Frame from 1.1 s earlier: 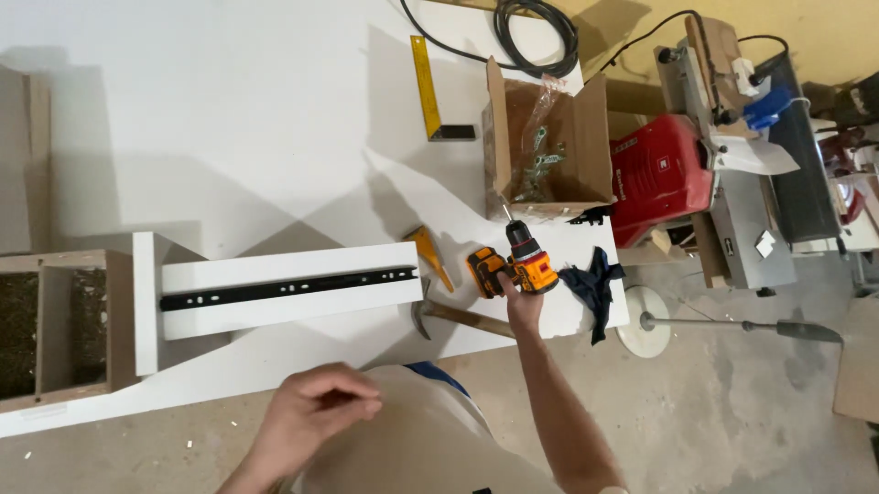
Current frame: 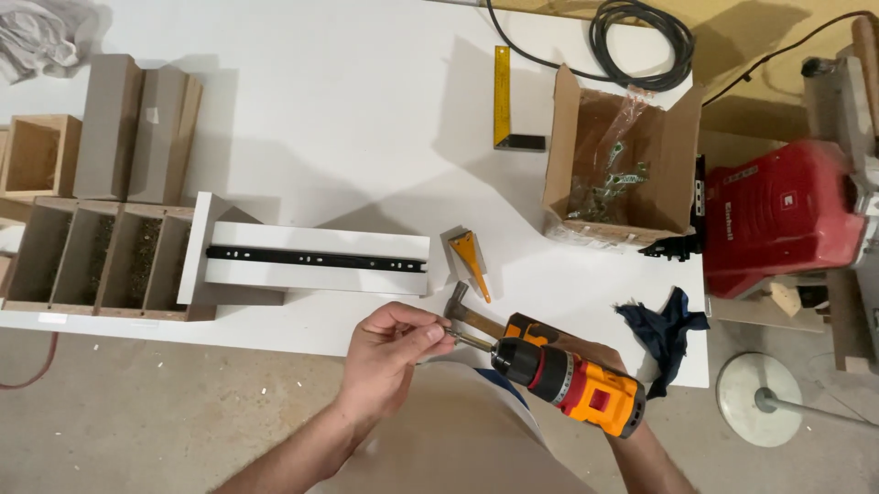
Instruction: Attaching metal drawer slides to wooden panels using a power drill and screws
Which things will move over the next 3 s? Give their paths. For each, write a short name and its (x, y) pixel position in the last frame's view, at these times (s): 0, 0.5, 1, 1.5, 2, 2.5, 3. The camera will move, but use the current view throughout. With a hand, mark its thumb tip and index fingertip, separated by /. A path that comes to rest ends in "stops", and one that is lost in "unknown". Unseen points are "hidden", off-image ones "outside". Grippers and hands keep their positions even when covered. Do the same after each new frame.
orange and black cordless drill: (574, 383) (531, 340) (408, 234) stops
small metal screw: (445, 331) (399, 306) hidden hidden hidden hidden hidden
left hand: (437, 332)/(433, 326) (396, 312)/(397, 305) (384, 267)/(389, 264) stops
right hand: (523, 363)/(523, 341) (536, 389)/(529, 362) (425, 274)/(461, 279) (416, 270)/(450, 269) stops

